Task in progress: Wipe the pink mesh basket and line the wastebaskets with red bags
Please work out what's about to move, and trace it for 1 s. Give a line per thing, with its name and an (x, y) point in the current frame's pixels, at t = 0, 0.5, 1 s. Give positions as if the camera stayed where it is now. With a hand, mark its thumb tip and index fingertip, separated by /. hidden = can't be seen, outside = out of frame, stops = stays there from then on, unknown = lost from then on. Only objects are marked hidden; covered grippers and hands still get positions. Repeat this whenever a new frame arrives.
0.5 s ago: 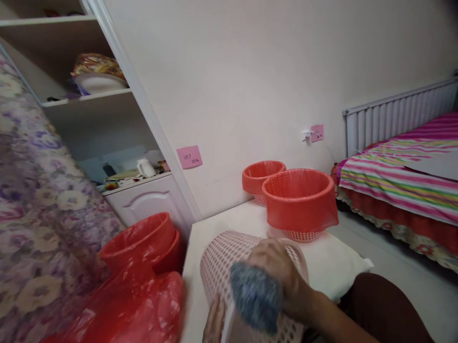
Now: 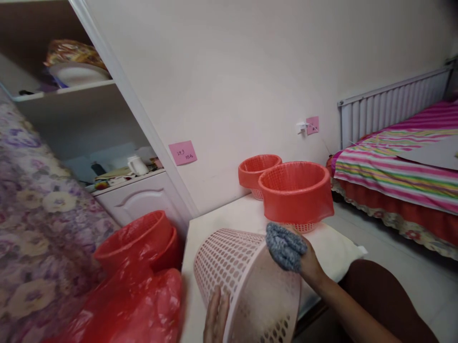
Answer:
blue-gray cloth: (285, 247) (265, 295) (308, 261)
right hand: (280, 245)/(277, 236) (264, 281)/(250, 266) (301, 260)/(301, 248)

